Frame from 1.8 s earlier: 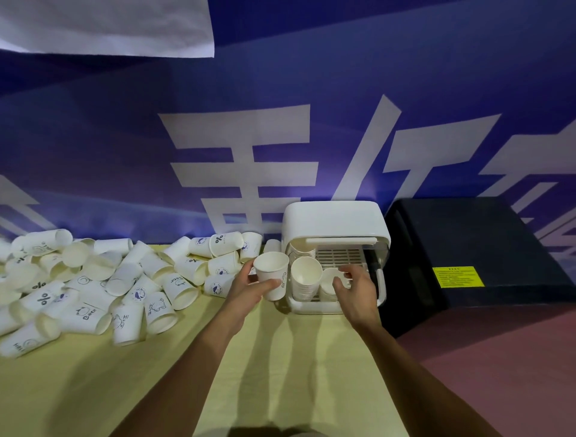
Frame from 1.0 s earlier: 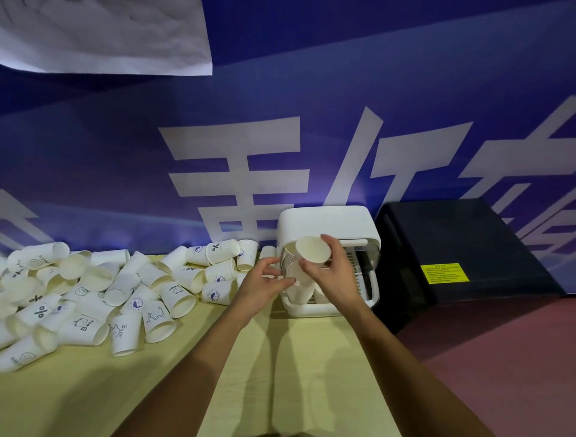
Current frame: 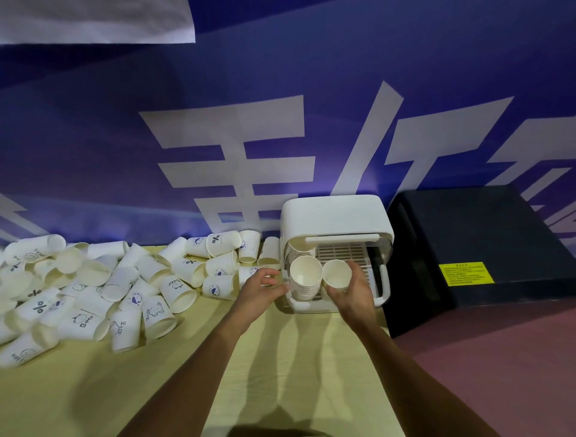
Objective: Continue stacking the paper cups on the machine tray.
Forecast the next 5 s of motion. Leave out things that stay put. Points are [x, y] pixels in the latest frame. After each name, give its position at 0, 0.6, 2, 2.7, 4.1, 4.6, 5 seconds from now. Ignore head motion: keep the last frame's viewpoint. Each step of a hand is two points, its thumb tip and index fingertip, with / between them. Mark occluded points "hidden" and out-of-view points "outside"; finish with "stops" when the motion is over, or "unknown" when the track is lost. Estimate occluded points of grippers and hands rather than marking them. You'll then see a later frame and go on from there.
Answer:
paper cup with animal drawing: [125, 329] [125, 329] [117, 328] [145, 305] [272, 266] [271, 270] [270, 283]
paper cup with animal drawing: [157, 316] [157, 316] [151, 313] [190, 294] [352, 266] [357, 265] [339, 282]
left hand: [290, 284]/[281, 273] [261, 294]/[253, 284] [129, 334]/[106, 314] [152, 317]/[125, 299] [278, 284]/[261, 265] [276, 288]/[260, 267] [275, 301]/[263, 279]
right hand: [326, 285]/[347, 262] [284, 275]/[289, 257] [142, 326]/[170, 313] [181, 309]/[210, 285] [340, 270]/[363, 247] [344, 269]/[369, 250] [331, 291]/[348, 267]

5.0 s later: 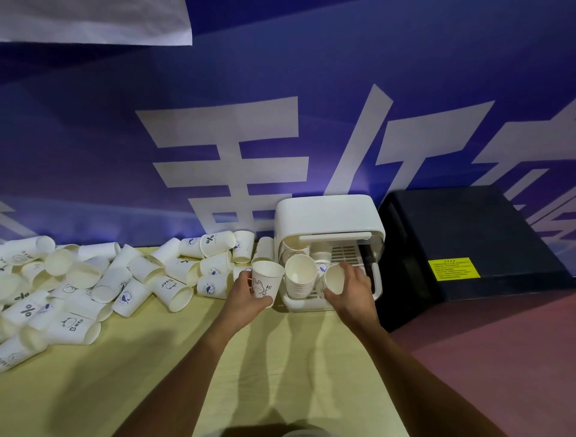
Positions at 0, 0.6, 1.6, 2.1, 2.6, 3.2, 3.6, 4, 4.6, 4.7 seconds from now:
paper cup with animal drawing: [265, 281] [265, 283] [261, 264] [296, 252] [341, 268] [330, 272] [328, 278] stops
left hand: [270, 298]/[258, 277] [267, 302]/[257, 279] [270, 283]/[252, 260] [306, 272]/[285, 244] [292, 289]/[278, 268] [291, 297]/[277, 276] [292, 302]/[278, 283] [287, 304]/[274, 286] [281, 300]/[268, 284] [281, 300]/[269, 284]
right hand: [326, 288]/[342, 265] [323, 288]/[334, 262] [326, 271]/[324, 263] [291, 260]/[308, 235] [330, 277]/[350, 256] [322, 283]/[336, 264] [327, 276]/[343, 264] [328, 257]/[339, 258] [310, 257]/[322, 265] [312, 257]/[324, 265]

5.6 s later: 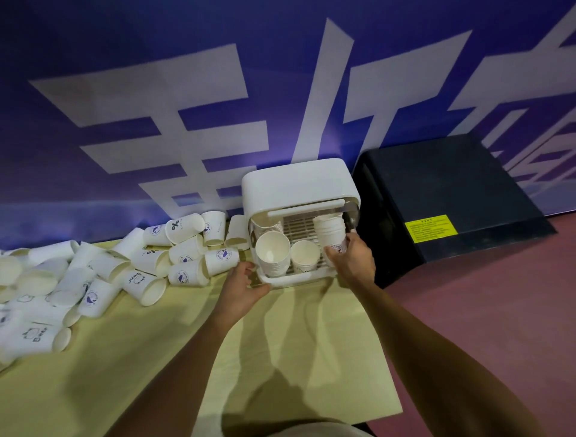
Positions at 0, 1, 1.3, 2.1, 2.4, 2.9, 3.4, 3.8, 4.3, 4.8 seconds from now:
stack of white paper cups: [331, 233] [314, 232] [303, 234] [304, 248] [303, 248] [299, 248] [298, 253] stops
paper cup with HELLO smiley: outside outside outside outside outside outside outside outside outside [18, 359]
paper cup with Dato cartoon: [43, 338] [43, 338] [43, 338] [43, 338] [43, 338] [43, 338] [43, 338] [43, 338] [31, 341] [28, 350]
left hand: [272, 286]/[256, 267] [269, 277]/[250, 257] [270, 276]/[251, 255] [276, 275]/[257, 253] [275, 274]/[256, 252] [253, 280]/[238, 259] [123, 323]/[110, 309] outside outside outside
right hand: [327, 247]/[340, 242] [314, 255]/[328, 227] [302, 256]/[311, 231] [296, 261]/[314, 233] [295, 260]/[314, 231] [287, 258]/[300, 235] [146, 302]/[158, 272] [20, 379]/[41, 335] [9, 366]/[32, 336] [13, 373]/[38, 344]

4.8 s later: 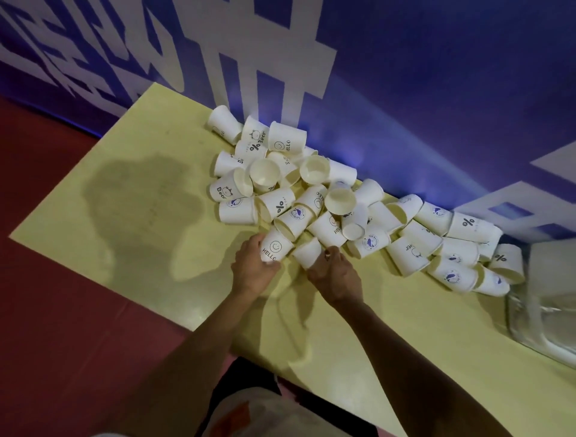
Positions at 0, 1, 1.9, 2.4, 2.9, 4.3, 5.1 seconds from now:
paper cup with HELLO smiley: [275, 245] [469, 330] outside outside outside outside outside
paper cup with Dato cartoon: [310, 253] [531, 342] outside outside outside hidden hidden
left hand: [279, 263]/[265, 238] [510, 375]/[485, 326] outside outside outside outside outside/[575, 324]
right hand: [308, 271]/[326, 257] [522, 370]/[540, 343] outside outside outside outside outside

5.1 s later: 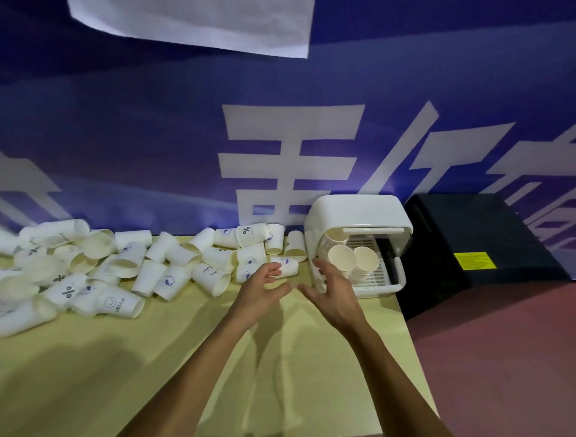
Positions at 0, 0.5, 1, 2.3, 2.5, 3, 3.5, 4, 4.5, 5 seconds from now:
paper cup with blue logo: [27, 315] [27, 315] [27, 315] [35, 309] [57, 293] [183, 276] [284, 253] [340, 252] [332, 258] [338, 258]
paper cup with percent sign: [65, 292] [65, 292] [65, 292] [46, 279] [76, 267] [217, 263] [324, 248] [404, 242] [374, 255] [378, 257]
left hand: [292, 283]/[283, 266] [157, 306]/[149, 294] [32, 321]/[24, 310] [27, 326]/[15, 306] [50, 310]/[38, 288] [187, 294]/[172, 270] [289, 269]/[277, 244] [352, 270]/[333, 244] [342, 276]/[327, 250] [348, 274]/[331, 249]
right hand: [300, 284]/[313, 259] [168, 304]/[176, 268] [48, 314]/[61, 280] [44, 295]/[51, 260] [69, 284]/[83, 250] [207, 279]/[220, 247] [312, 259]/[333, 236] [393, 249]/[408, 235] [367, 264]/[377, 251] [371, 251]/[373, 242]

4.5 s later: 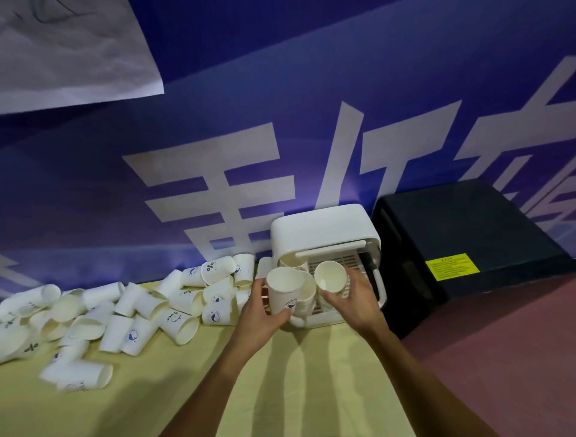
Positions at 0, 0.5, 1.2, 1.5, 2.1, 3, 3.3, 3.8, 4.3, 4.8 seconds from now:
paper cup with blue logo: [284, 289] [288, 290] [338, 265] [333, 277] [320, 281] hidden hidden hidden hidden hidden
paper cup with blue logo: [63, 360] [63, 360] [63, 360] [63, 360] [63, 360] [63, 360] [63, 360] [58, 374] [80, 369] [19, 389]
left hand: [292, 311]/[274, 282] [295, 308]/[275, 282] [304, 308]/[288, 282] [298, 305]/[285, 282] [281, 306]/[268, 285] outside/[12, 436] outside outside outside outside
right hand: [320, 291]/[337, 272] [317, 278]/[324, 265] [330, 276]/[346, 250] [327, 287]/[339, 260] [306, 289]/[313, 270] [52, 415]/[58, 380] outside/[5, 403] [8, 403]/[17, 378] [61, 381]/[46, 369] outside

